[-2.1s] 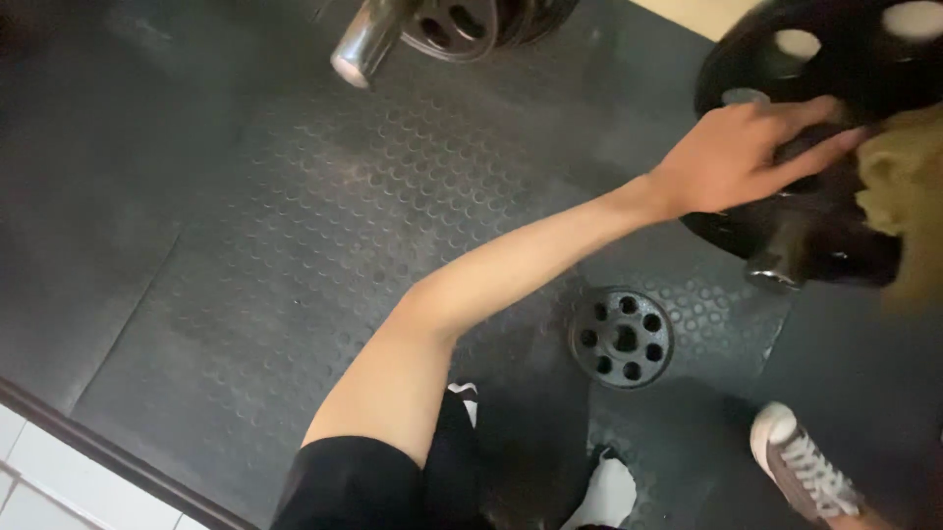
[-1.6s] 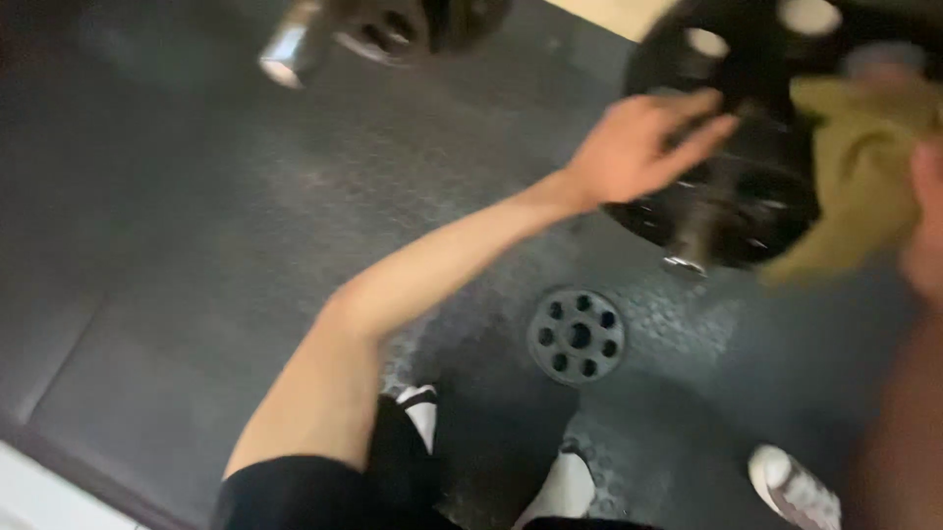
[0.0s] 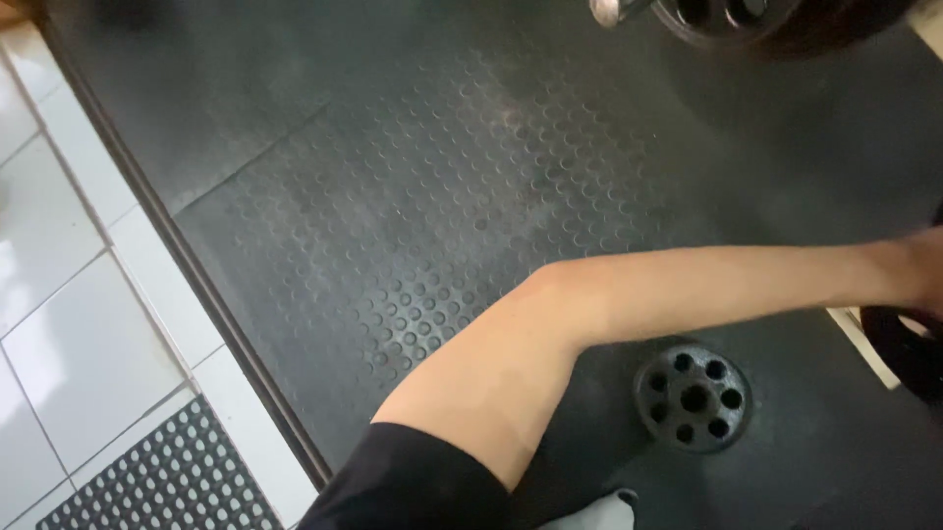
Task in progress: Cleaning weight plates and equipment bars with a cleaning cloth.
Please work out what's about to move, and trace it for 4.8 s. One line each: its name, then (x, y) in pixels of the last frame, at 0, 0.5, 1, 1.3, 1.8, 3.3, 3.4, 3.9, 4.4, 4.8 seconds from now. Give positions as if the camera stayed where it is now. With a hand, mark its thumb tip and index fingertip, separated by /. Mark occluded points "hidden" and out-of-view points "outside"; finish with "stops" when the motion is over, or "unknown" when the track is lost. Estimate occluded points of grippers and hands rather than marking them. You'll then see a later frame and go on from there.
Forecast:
medium black weight plate: (914, 331) outside outside outside outside outside outside (933, 221) outside outside
left hand: outside outside outside outside outside outside outside (881, 152)/(875, 106) outside outside

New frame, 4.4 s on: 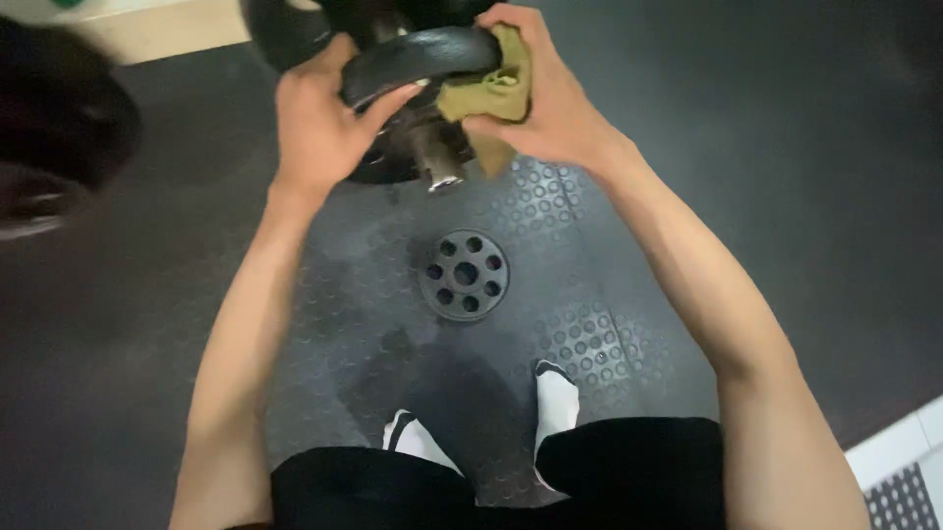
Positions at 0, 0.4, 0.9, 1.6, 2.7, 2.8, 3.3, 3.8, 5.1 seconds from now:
olive-yellow cleaning cloth: (494, 96) (479, 106) (505, 184) (463, 190) (532, 138) (535, 126) (497, 225) (442, 208) (435, 108)
medium black weight plate: (420, 100) (387, 114) (418, 102) (418, 102) (418, 102) (418, 102) (418, 102) (418, 102) (398, 119)
left hand: (413, 95)/(368, 75) (465, 170)/(453, 91) (445, 139)/(440, 122) (464, 123)/(458, 96) (405, 151)/(400, 117) (406, 141)/(395, 113) (461, 165)/(455, 139) (460, 214)/(441, 149) (353, 64)/(354, 40)
right hand: (473, 121)/(491, 29) (453, 154)/(496, 50) (542, 169)/(559, 127) (459, 230)/(494, 128) (674, 53)/(675, 46) (683, 39)/(686, 32) (526, 149)/(505, 116) (468, 166)/(428, 125) (436, 124)/(432, 48)

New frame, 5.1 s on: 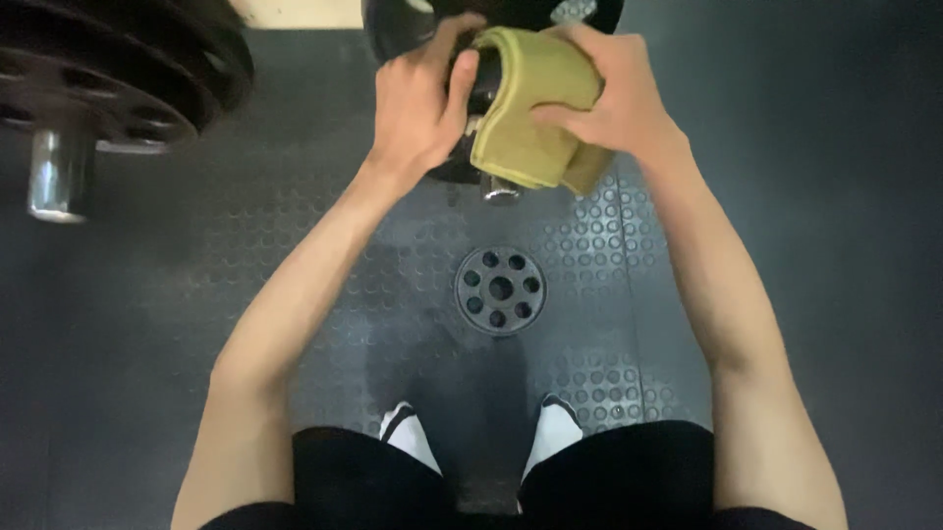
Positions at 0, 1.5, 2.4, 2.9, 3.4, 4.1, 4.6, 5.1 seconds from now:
olive-yellow cleaning cloth: (533, 106) (549, 104) (536, 93) (536, 87) (558, 85) (565, 96) (557, 114) (642, 114)
left hand: (474, 52)/(478, 30) (479, 49)/(462, 71) (484, 69)/(480, 54) (493, 70)/(469, 47) (511, 109)/(484, 49) (507, 95)/(487, 48) (533, 104)/(498, 49) (522, 103)/(503, 55)
right hand: (531, 121)/(545, 50) (536, 111)/(570, 66) (527, 101)/(569, 28) (529, 77)/(548, 37) (550, 93)/(566, 36) (627, 58)/(589, 48) (585, 120)/(588, 91) (631, 129)/(649, 105)

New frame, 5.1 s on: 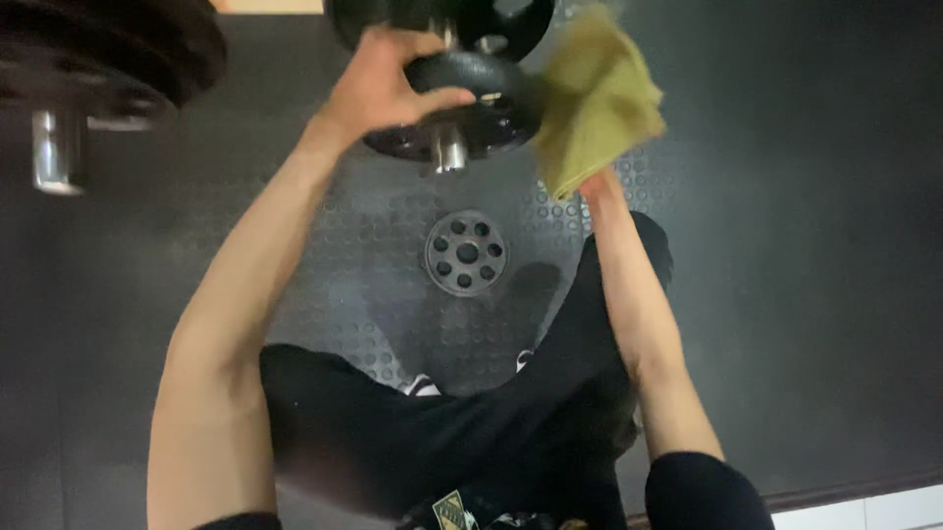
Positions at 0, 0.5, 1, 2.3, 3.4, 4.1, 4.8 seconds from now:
olive-yellow cleaning cloth: (597, 103) (524, 112) (531, 180) (507, 285) (519, 348) (527, 316) (626, 99)
medium black weight plate: (454, 103) (459, 102) (456, 180) (466, 287) (463, 297) (467, 302) (477, 302)
left hand: (468, 100)/(451, 55) (412, 87)/(394, 60) (408, 170)/(370, 141) (451, 245)/(423, 257) (460, 248)/(451, 245) (436, 265)/(430, 256) (343, 114)/(351, 83)
right hand: (587, 118)/(604, 95) (533, 113)/(537, 93) (528, 174)/(539, 153) (516, 277)/(524, 288) (524, 308)/(539, 291) (512, 295)/(522, 281) (602, 101)/(614, 73)

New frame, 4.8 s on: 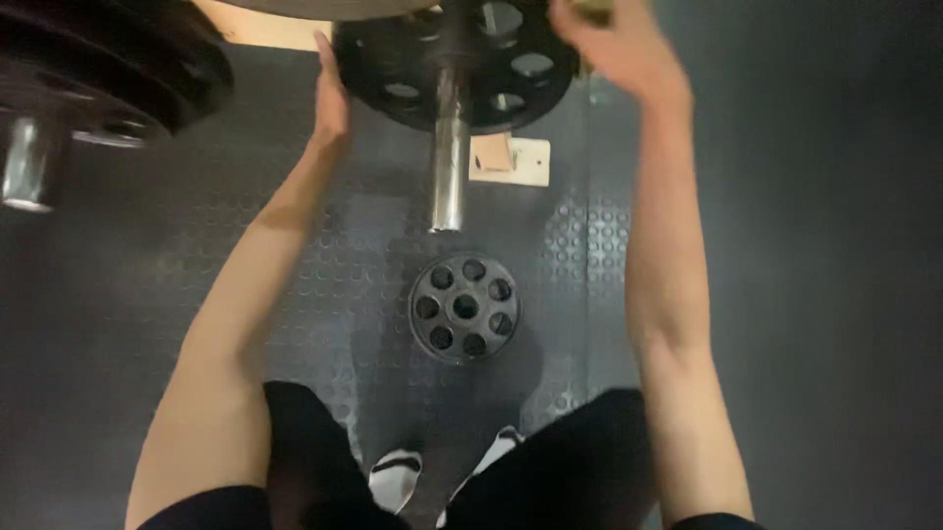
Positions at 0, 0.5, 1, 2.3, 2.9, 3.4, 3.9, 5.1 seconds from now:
olive-yellow cleaning cloth: (589, 22) (587, 23) (553, 72) (481, 53) outside (408, 14) (363, 11) outside
large black weight plate: (457, 56) (448, 45) (415, 68) (340, 58) (281, 40) (273, 32) (270, 36) (322, 44)
right hand: (562, 21)/outside (531, 35)/outside (507, 84)/(514, 64) (436, 16)/outside outside (385, 10)/outside outside (481, 4)/outside

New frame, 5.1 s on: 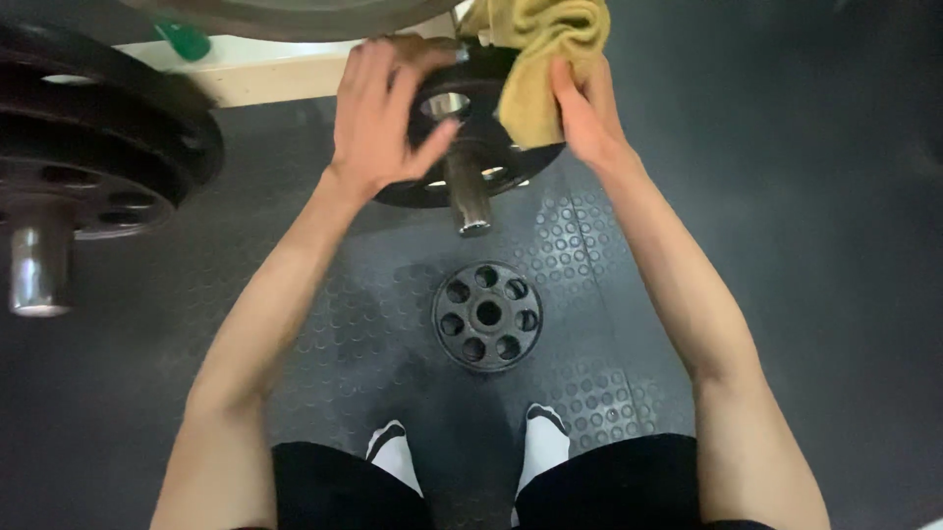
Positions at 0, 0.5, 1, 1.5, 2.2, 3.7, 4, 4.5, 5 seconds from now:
olive-yellow cleaning cloth: (545, 62) (523, 71) (505, 162) (522, 164) (562, 104) (482, 99) (502, 92) (492, 147) (497, 158)
large black weight plate: (460, 130) (446, 120) (446, 120) (446, 120) (446, 120) (450, 126) (441, 126) (456, 123) (452, 118)
left hand: (459, 115)/(441, 58) (509, 98)/(501, 51) (487, 133)/(503, 69) (528, 154)/(537, 80) (485, 109)/(473, 69) (395, 55)/(395, 89) (385, 58)/(409, 60) (387, 64)/(422, 53) (386, 60)/(410, 52)
right hand: (555, 66)/(542, 43) (587, 60)/(663, 18) (499, 167)/(483, 47) (533, 141)/(512, 73) (610, 45)/(638, 6) (477, 110)/(462, 41) (508, 116)/(513, 68) (460, 159)/(454, 110) (463, 141)/(471, 134)

